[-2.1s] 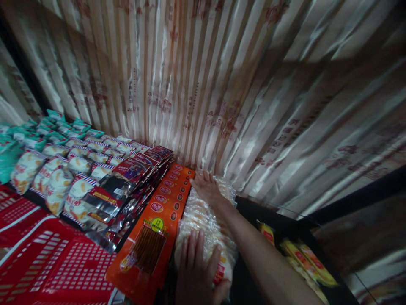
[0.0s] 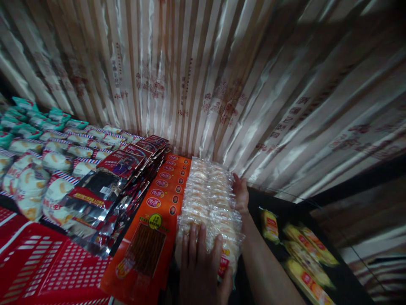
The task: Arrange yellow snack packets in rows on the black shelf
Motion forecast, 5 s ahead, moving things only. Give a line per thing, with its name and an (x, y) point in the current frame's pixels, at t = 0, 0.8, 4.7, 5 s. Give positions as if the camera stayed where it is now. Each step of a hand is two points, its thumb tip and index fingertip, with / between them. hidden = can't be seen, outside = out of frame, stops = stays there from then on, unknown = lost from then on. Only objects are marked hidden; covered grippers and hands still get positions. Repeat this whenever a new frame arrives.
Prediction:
right hand: (245, 178)/(232, 174) (245, 179)/(234, 174) (244, 184)/(228, 177) (245, 193)/(228, 183)

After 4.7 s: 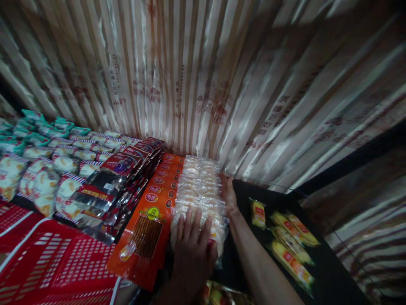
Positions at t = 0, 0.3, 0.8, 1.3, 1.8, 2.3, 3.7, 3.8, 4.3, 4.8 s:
left hand: (215, 242)/(211, 218) (216, 243)/(210, 218) (208, 241)/(204, 218) (207, 239)/(200, 214) (199, 231)/(197, 210) unknown
right hand: (232, 176)/(218, 171) (233, 184)/(219, 177) (249, 199)/(239, 186) (240, 213)/(231, 200) (214, 235)/(219, 212) (216, 232)/(221, 212) (216, 230)/(220, 213) stops

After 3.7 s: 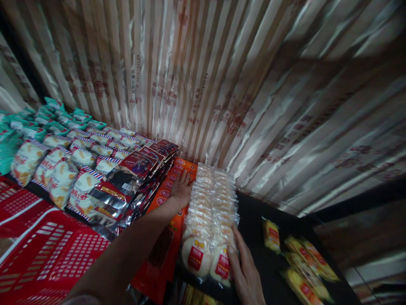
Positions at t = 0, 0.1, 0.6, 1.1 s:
left hand: (192, 193)/(196, 182) (192, 196)/(196, 183) (191, 181)/(194, 174) (194, 181)/(197, 174)

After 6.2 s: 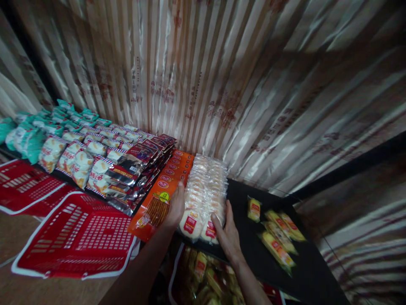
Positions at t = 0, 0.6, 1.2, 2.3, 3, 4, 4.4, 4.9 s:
left hand: (181, 183)/(186, 181) (199, 232)/(187, 209) (197, 228)/(183, 209) (205, 235)/(191, 213) (208, 255)/(218, 239) (207, 289)/(205, 265) (202, 276)/(201, 257) (208, 289)/(203, 275)
right hand: (215, 214)/(229, 203) (216, 216)/(229, 203) (214, 216)/(228, 203) (220, 216)/(225, 203) (229, 237)/(224, 223) outside/(225, 291) outside/(226, 293) outside/(230, 292)

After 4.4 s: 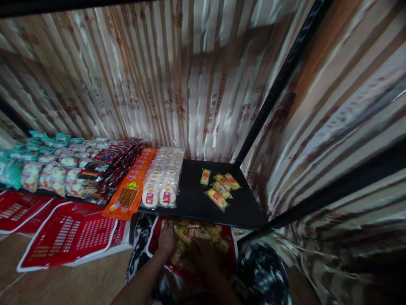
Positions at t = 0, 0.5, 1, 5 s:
yellow snack packet with red label: hidden hidden (184, 232) (188, 156)
left hand: (172, 233)/(173, 222) (171, 237)/(169, 231) (179, 235)/(177, 229) (201, 206)/(202, 202)
right hand: (196, 248)/(191, 240) (197, 245)/(193, 237) (192, 239)/(190, 229) (214, 185)/(201, 177)

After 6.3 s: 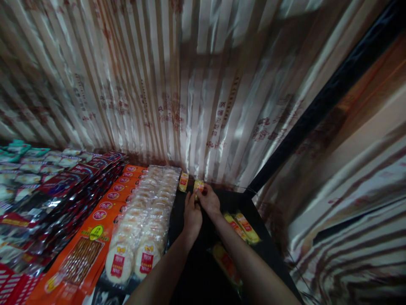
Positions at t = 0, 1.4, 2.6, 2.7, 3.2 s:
yellow snack packet with red label: (226, 263) (229, 268) (211, 223) (211, 212) (205, 190)
right hand: (198, 190)/(200, 186) (234, 235)/(228, 228) (215, 235)/(214, 227) (216, 220)/(215, 210) (208, 194)/(208, 189)

